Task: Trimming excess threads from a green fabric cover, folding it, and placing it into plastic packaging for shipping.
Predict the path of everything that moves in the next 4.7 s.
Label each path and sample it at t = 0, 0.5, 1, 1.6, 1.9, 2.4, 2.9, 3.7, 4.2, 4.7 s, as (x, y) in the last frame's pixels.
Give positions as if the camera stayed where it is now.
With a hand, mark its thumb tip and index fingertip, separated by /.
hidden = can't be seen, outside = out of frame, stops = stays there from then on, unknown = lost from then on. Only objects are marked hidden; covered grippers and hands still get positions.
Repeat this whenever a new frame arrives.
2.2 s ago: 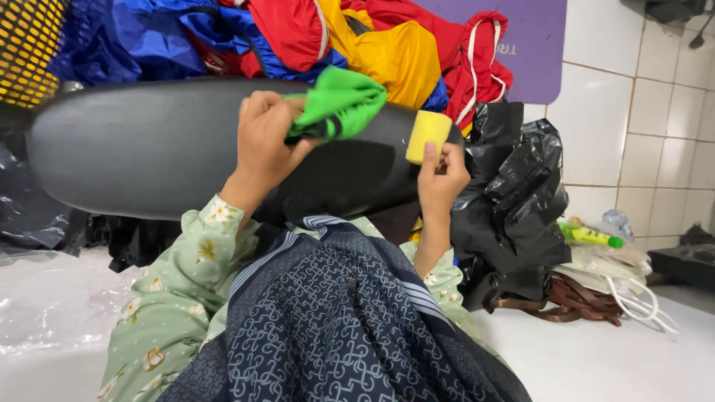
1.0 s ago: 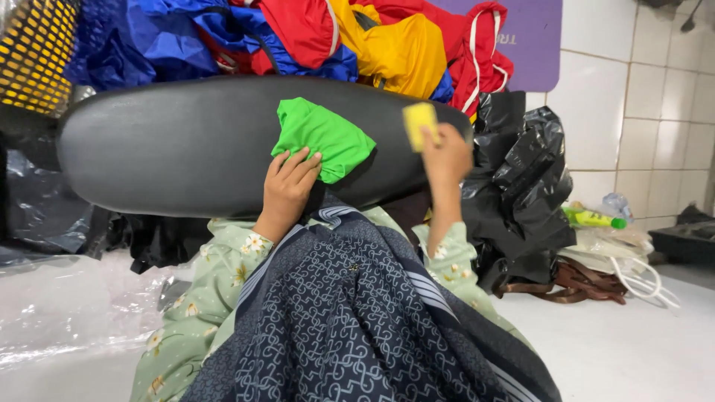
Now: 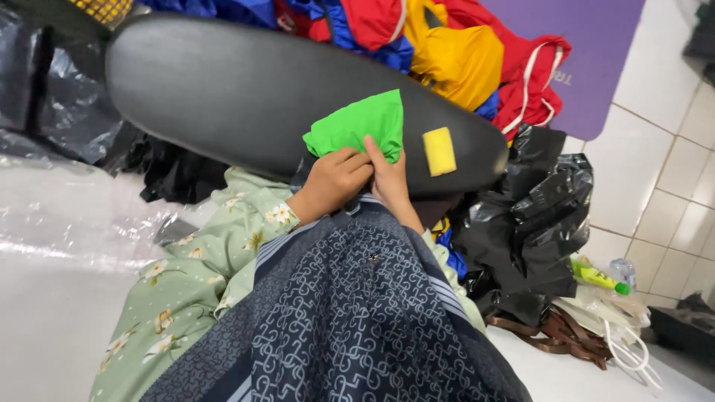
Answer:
green fabric cover: (357, 127) (355, 137) (357, 137) (357, 139) (354, 138) (353, 141) (349, 140) (362, 150) (383, 158) (428, 163)
clear plastic bag: hidden hidden hidden (36, 214) (25, 211) outside (262, 45) (253, 61) (277, 60) (300, 67)
left hand: (372, 170)/(370, 171) (99, 145)/(62, 141) (134, 213)/(116, 213) (135, 225)/(111, 225) (114, 235)/(110, 235) (6, 92)/(19, 72) (293, 78)/(282, 50) (287, 156)/(283, 118) (288, 90)/(287, 97) (323, 93)/(330, 101)
right hand: (368, 139)/(380, 128) (367, 138)/(382, 129) (367, 143)/(383, 134) (366, 143)/(380, 131) (365, 141)/(378, 130) (366, 144)/(379, 131) (362, 143)/(376, 130) (371, 146)/(384, 133) (396, 153)/(409, 137) (440, 167)/(469, 152)

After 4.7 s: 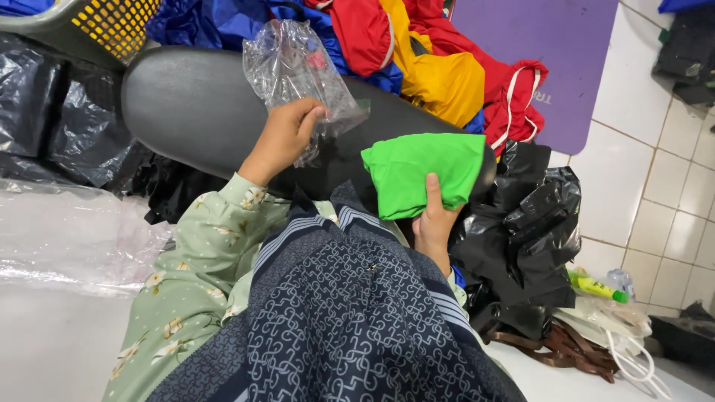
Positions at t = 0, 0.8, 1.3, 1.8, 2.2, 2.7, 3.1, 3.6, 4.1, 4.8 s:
green fabric cover: (420, 173) (337, 187) (335, 189) (336, 189) (372, 166) (369, 179) (362, 178) (353, 186) (364, 173) (348, 148)
clear plastic bag: (299, 87) (312, 88) (318, 91) (326, 111) (328, 95) (303, 119) (297, 120) (304, 118) (322, 116) (334, 123)
left hand: (321, 110)/(328, 117) (327, 132)/(322, 132) (327, 123)/(327, 130) (351, 160)/(350, 160) (330, 201)/(333, 160) (355, 172)/(352, 156) (352, 168)/(352, 152) (354, 149)/(355, 149) (372, 185)/(374, 142) (377, 205)/(386, 168)
right hand: (432, 176)/(458, 162) (344, 199)/(344, 191) (337, 213)/(329, 212) (346, 184)/(339, 178) (380, 159)/(394, 150) (363, 186)/(405, 159) (351, 186)/(372, 158) (354, 187)/(354, 167) (363, 180)/(370, 161) (358, 192)/(356, 184)

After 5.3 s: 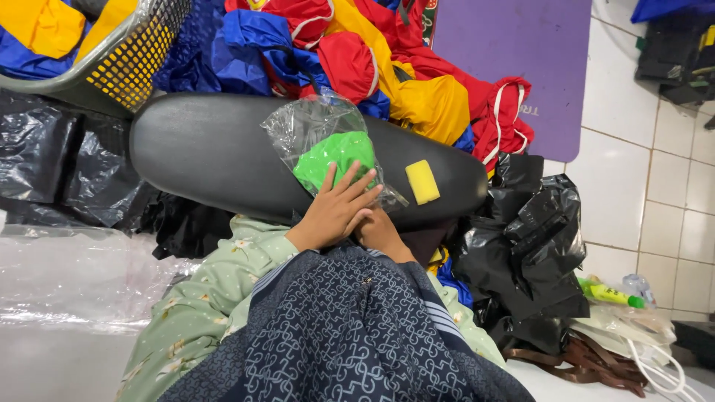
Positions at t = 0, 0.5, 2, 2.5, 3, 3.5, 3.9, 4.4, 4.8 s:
green fabric cover: (334, 163) (315, 128) (340, 227) (337, 178) (351, 154) (351, 156) (347, 165) (343, 181) (343, 183)
clear plastic bag: (327, 154) (328, 147) (348, 238) (352, 174) (350, 184) stops
left hand: (373, 214)/(383, 188) (376, 227)/(386, 196) (298, 275)/(295, 246) (296, 149)/(303, 154) (292, 239)/(303, 226) (319, 213)/(331, 198) (315, 215)/(324, 205) (316, 199)/(317, 197) (317, 184)/(316, 191)
right hand: (347, 219)/(347, 203) (338, 223)/(340, 193) (413, 263)/(420, 256) (436, 168)/(450, 165) (398, 249)/(391, 230) (368, 215)/(351, 205) (366, 224)/(352, 213) (382, 220)/(364, 206) (377, 209)/(365, 199)

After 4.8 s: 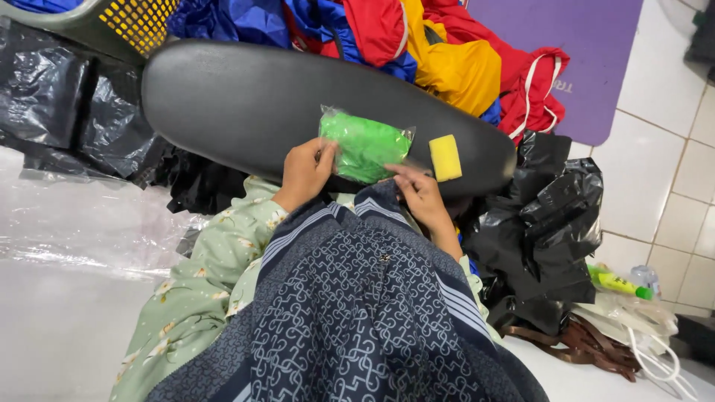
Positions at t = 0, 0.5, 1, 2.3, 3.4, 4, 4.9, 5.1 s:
green fabric cover: (363, 146) (373, 143) (371, 117) (380, 108) (363, 143) stops
clear plastic bag: (364, 146) (378, 138) (377, 117) (384, 105) (361, 140) stops
black plastic mailer bag: hidden hidden hidden hidden hidden hidden (98, 110) (89, 93)
left hand: (336, 146)/(334, 152) (375, 138)/(376, 117) (374, 135)/(383, 101) (371, 119)/(379, 93) (175, 134)/(158, 121) (146, 169)/(120, 153) (57, 131)/(60, 127) (20, 113)/(29, 116)
right hand: (396, 177)/(385, 165) (395, 164)/(386, 160) (346, 146)/(358, 100) (353, 122)/(359, 80) (372, 141)/(383, 123) (376, 146)/(387, 131) (375, 140)/(385, 128) (375, 139)/(385, 127)

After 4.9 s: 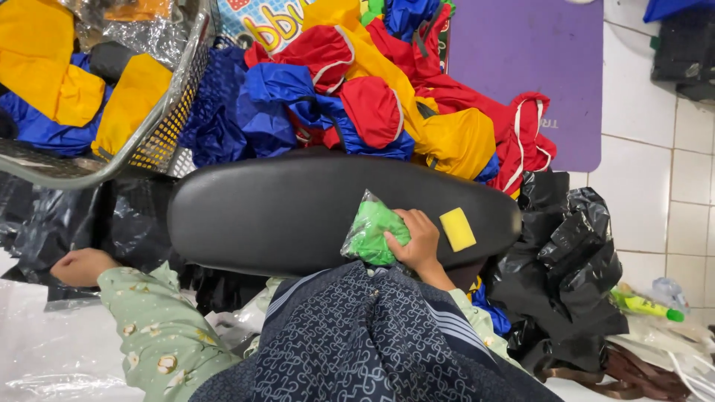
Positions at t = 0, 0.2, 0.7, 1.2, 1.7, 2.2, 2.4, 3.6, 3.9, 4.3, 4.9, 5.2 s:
green fabric cover: (375, 232) (376, 232) (375, 236) (415, 271) (408, 262) (410, 254) (411, 255) (387, 244) (387, 244) (379, 262) stops
clear plastic bag: (373, 229) (374, 229) (373, 234) (415, 268) (408, 259) (410, 251) (410, 252) (386, 239) (385, 239) (379, 261) stops
black plastic mailer bag: (106, 229) (99, 221) (196, 155) (308, 220) (304, 220) (316, 212) (296, 217) (270, 224) (268, 222) (298, 210) (302, 208) (303, 207)
left hand: (68, 259)/(71, 255) (34, 258)/(43, 259) (258, 228)/(245, 232) (320, 274)/(327, 244) (258, 236)/(218, 224) (255, 235)/(241, 236) (235, 239)/(206, 224) (327, 222)/(322, 205) (328, 219)/(318, 207) (359, 235)/(362, 225) (359, 241)/(365, 227) (363, 239)/(369, 225)
right hand: (386, 230)/(393, 214) (386, 229)/(393, 213) (385, 234)/(392, 215) (419, 273)/(432, 261) (409, 268)/(429, 248) (410, 259)/(430, 241) (412, 259)/(431, 241) (404, 231)/(415, 218) (399, 231)/(411, 218) (380, 244)/(383, 225) (393, 259)/(398, 224) (386, 294)/(382, 261)

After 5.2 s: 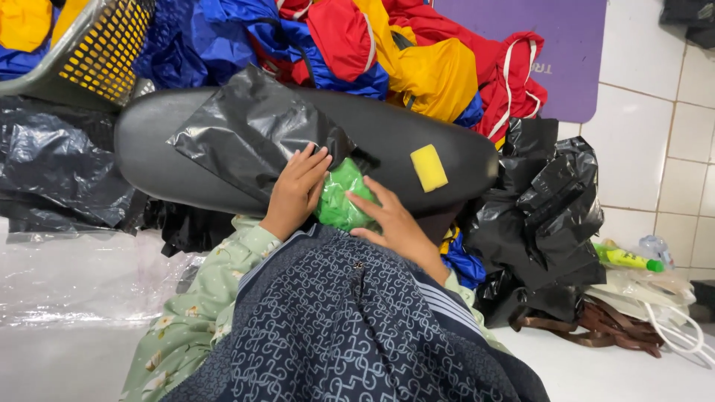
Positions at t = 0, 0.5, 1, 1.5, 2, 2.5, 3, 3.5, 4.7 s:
green fabric cover: (344, 195) hidden hidden hidden hidden (325, 200) hidden hidden hidden
black plastic mailer bag: (263, 136) (270, 139) (271, 136) (274, 132) (276, 136) (329, 213) (328, 209) (367, 168) (338, 166)
left hand: (328, 174)/(333, 158) (325, 173)/(331, 158) (334, 172)/(340, 158) (323, 216)/(317, 165) (305, 214)/(310, 203) (232, 241)/(252, 215) (276, 199)/(286, 131) (299, 161)/(332, 157) (306, 185)/(309, 191)
right hand: (350, 230)/(346, 195) (325, 192)/(328, 181) (327, 203)/(327, 199) (317, 233)/(325, 199) (370, 213)/(361, 180) (399, 221)/(392, 208) (392, 197)/(384, 196) (451, 161)/(431, 167) (317, 199)/(319, 169)

